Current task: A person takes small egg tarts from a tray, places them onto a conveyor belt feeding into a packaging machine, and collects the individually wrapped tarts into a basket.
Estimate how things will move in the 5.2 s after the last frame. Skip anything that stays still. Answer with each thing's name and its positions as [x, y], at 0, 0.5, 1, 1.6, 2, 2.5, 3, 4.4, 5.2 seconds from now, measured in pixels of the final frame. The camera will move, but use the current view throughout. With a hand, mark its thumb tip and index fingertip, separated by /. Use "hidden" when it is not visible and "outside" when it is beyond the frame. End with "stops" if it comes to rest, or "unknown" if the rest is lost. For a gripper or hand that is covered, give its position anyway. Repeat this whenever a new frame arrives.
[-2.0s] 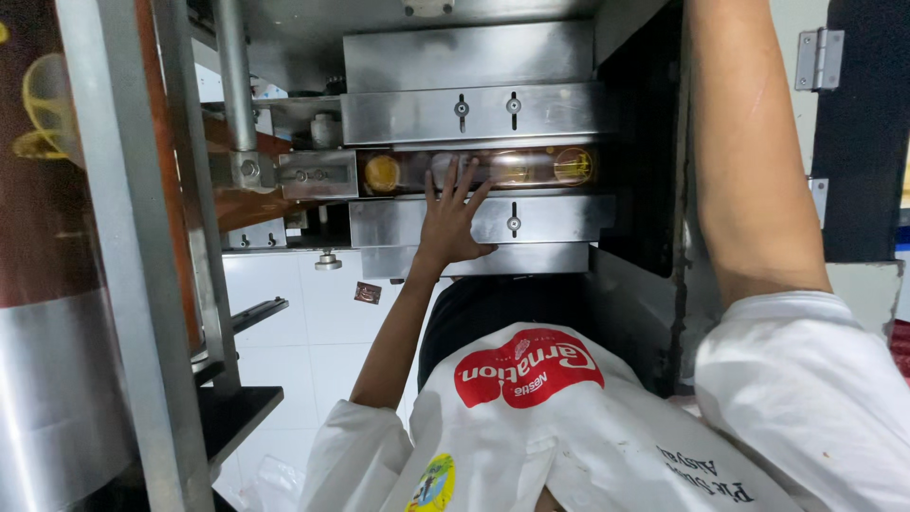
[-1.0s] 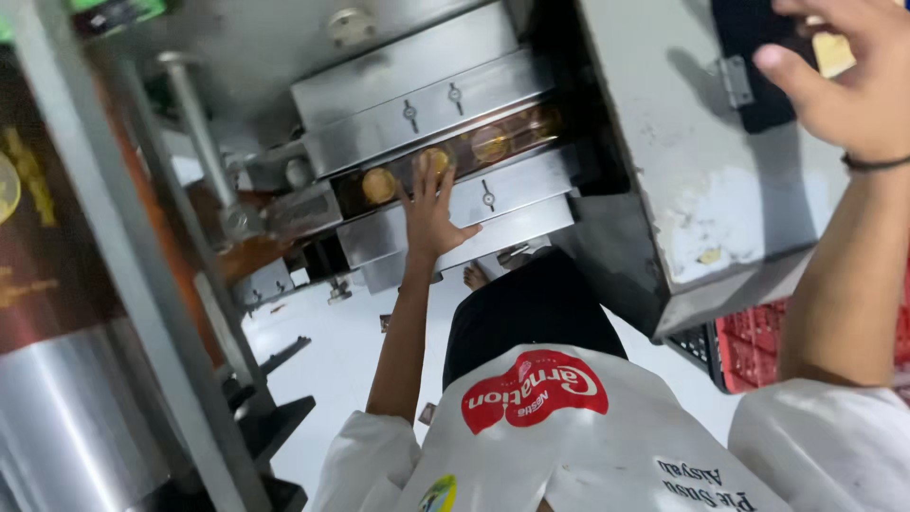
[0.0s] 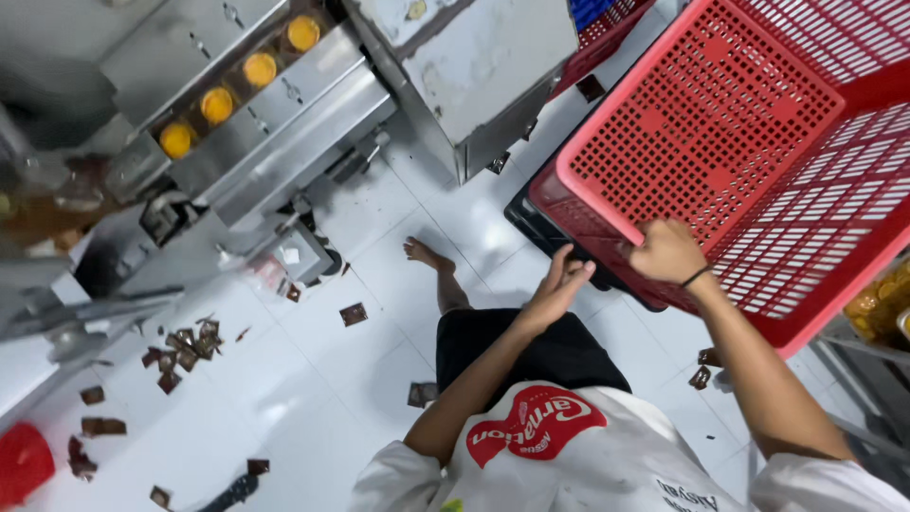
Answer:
stack of red and black plastic crates: [725, 156] [781, 175] [545, 259] [359, 304] [395, 283] stops
blue plastic basket: [590, 11] [590, 11] [590, 11] [590, 11] outside outside stops
left hand: [597, 270]/[574, 251] [625, 320]/[591, 273] [384, 407]/[377, 371] [619, 236]/[557, 219] [731, 6]/outside outside outside outside outside
right hand: [626, 253]/[639, 252] [600, 214]/[594, 198] [792, 302]/[785, 284] [757, 194]/[736, 170] outside outside outside outside outside

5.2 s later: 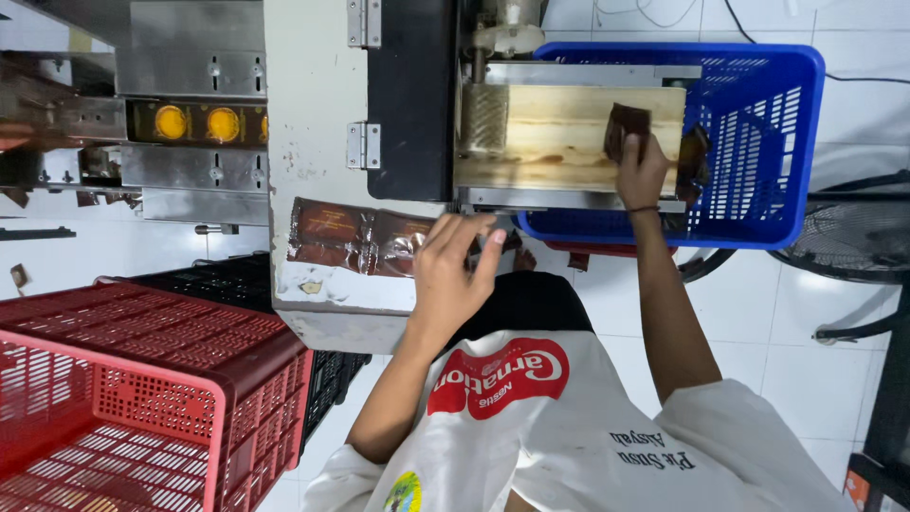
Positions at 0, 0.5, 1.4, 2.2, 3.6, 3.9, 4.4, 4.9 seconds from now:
brown wrapped tart: [627, 132] [533, 212] hidden hidden hidden hidden hidden hidden
brown wrapped tart: hidden hidden [630, 121] [544, 208] [530, 211] [532, 221] [635, 123] hidden
brown wrapped tart: hidden hidden hidden hidden hidden hidden [512, 134] [548, 172]
left hand: [502, 228]/[498, 216] [500, 208]/[513, 213] [456, 231]/[422, 196] [531, 206]/[525, 209] [507, 205]/[507, 206] [499, 208]/[510, 220] [524, 247]/[520, 247] [521, 213]/[510, 194]
right hand: [632, 136]/[624, 142] [564, 199]/[544, 239] [646, 130]/[632, 125] [578, 183]/[561, 219] [563, 185]/[544, 230] [556, 200]/[541, 243] [610, 145]/[611, 150] [564, 163]/[551, 152]

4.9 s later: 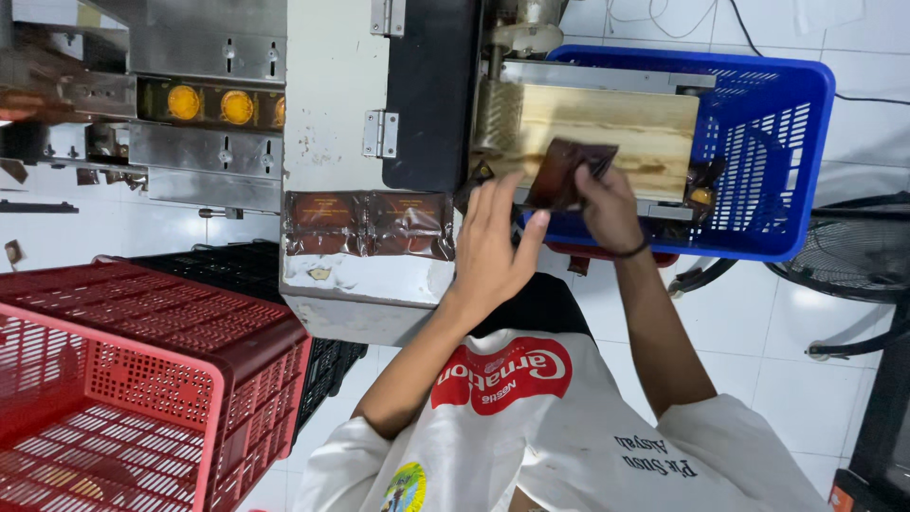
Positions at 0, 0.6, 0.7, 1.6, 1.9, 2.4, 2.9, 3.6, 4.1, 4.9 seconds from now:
brown wrapped tart: [569, 172] [544, 216] [561, 197] hidden hidden hidden hidden hidden hidden hidden
brown wrapped tart: hidden hidden hidden [562, 205] [553, 222] [634, 145] hidden hidden hidden hidden
brown wrapped tart: hidden hidden hidden hidden hidden [566, 136] [685, 132] [542, 206] [531, 206] [543, 192]
left hand: [542, 211]/[531, 192] [525, 207]/[524, 212] [536, 214]/[526, 205] [527, 204]/[532, 179] [519, 205]/[528, 223] [521, 231]/[516, 234] [523, 241]/[522, 242] [518, 195]/[525, 191] [510, 187]/[514, 195] [526, 182]/[515, 186]
right hand: [580, 166]/[567, 154] [562, 193]/[553, 237] [583, 169]/[571, 198] [589, 198]/[557, 201] [574, 203]/[558, 247] [637, 150]/[619, 157] [604, 148]/[637, 121] [581, 181]/[551, 211] [567, 181]/[545, 221] [568, 167]/[548, 205]

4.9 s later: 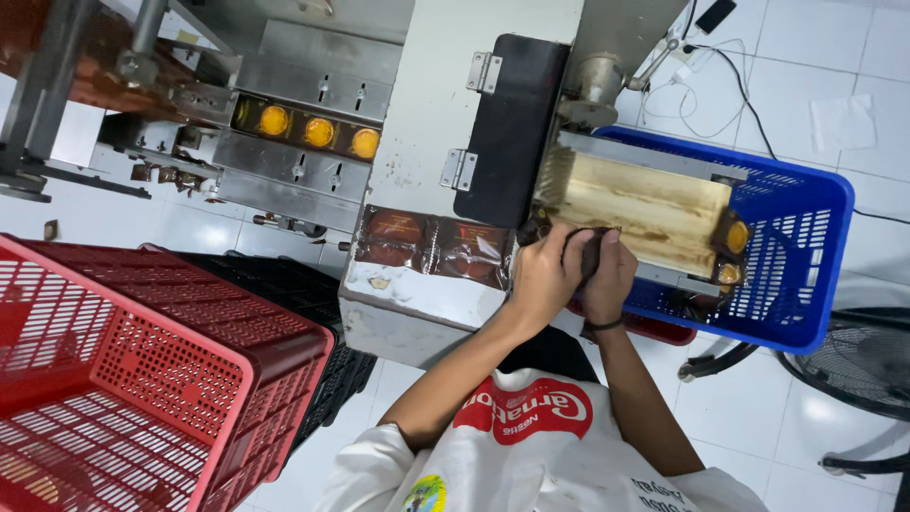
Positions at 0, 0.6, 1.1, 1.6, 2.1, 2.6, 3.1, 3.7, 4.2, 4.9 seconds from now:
strip of joined brown wrappers: [432, 247] [419, 244] [401, 240] [401, 240] [389, 235] [314, 264] [453, 223] [437, 227] stops
wrapped tart with gold logo: [533, 230] [551, 245] [530, 225] [501, 233] [501, 233] [358, 235] [472, 296] [470, 294] [425, 317] [360, 350]
brown wrapped tart: [590, 249] [698, 220] hidden hidden hidden hidden hidden hidden hidden hidden
brown wrapped tart: hidden hidden [640, 190] [605, 271] [643, 212] hidden hidden hidden hidden hidden
brown wrapped tart: hidden hidden hidden hidden hidden hidden [599, 202] [584, 303] [619, 255] hidden
left hand: [588, 233]/[576, 236] [521, 269]/[512, 235] [550, 291]/[550, 264] [597, 260]/[587, 278] [396, 234]/[350, 205] [327, 252]/[283, 247] [496, 339]/[479, 283] [558, 294]/[566, 305] [516, 284]/[480, 257] [342, 346]/[354, 315]
right hand: [616, 229]/[593, 261] [605, 233]/[628, 215] [630, 196]/[634, 190] [634, 263]/[610, 295] [678, 213]/[655, 213] [604, 234]/[638, 217] [566, 232]/[598, 197] [625, 291]/[590, 309] [644, 236]/[624, 244] [436, 342]/[423, 303]

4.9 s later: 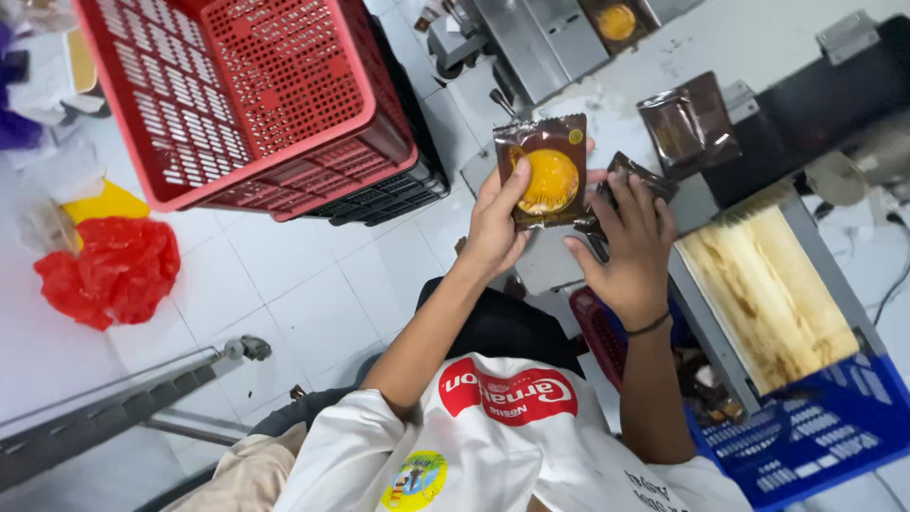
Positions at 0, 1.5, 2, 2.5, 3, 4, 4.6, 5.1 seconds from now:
wrapped tart with gold logo: [543, 174] [18, 116] outside outside outside outside stops
left hand: [525, 158]/[552, 145] outside outside outside/[94, 11] outside outside outside outside

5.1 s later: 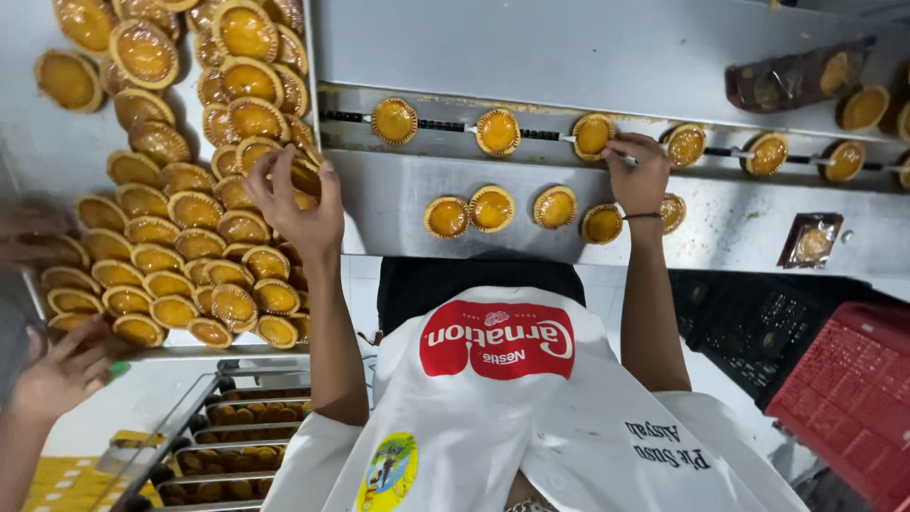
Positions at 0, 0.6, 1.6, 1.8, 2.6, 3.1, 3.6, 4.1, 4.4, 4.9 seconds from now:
egg tart: [446, 216] [446, 216] [432, 200] [429, 189] stops
egg tart: [491, 208] [491, 208] [482, 206] [473, 193] [488, 174] stops
egg tart: [555, 206] [555, 206] [509, 213] [499, 199] [537, 199] stops
small stack of egg tarts: [296, 178] [360, 179] [423, 234] [420, 217] [456, 227] [456, 227] [456, 227] [456, 227] [456, 227] hidden
small stack of egg tarts: hidden hidden hidden hidden hidden [252, 115] [254, 97] [595, 196] [536, 231] [579, 198]
small stack of egg tarts: hidden hidden hidden hidden hidden [262, 169] [186, 95] [231, 43] [340, 119] [501, 224]
left hand: [328, 162]/[295, 146] [399, 178]/[372, 154] [455, 234]/[434, 212] [452, 221]/[431, 197] [383, 201]/[346, 181] [277, 156]/[249, 148] [155, 81]/[169, 88] [207, 18]/[209, 23] [311, 101]/[314, 104] [498, 202]/[499, 205]
right hand: [608, 150]/[610, 142] [723, 172]/[724, 167] [504, 233]/[499, 183] [485, 219]/[488, 170] [491, 194]/[507, 158] [250, 111]/[224, 81] [258, 88]/[250, 82] [615, 192]/[616, 186] [556, 227]/[561, 224] [598, 197]/[605, 185]

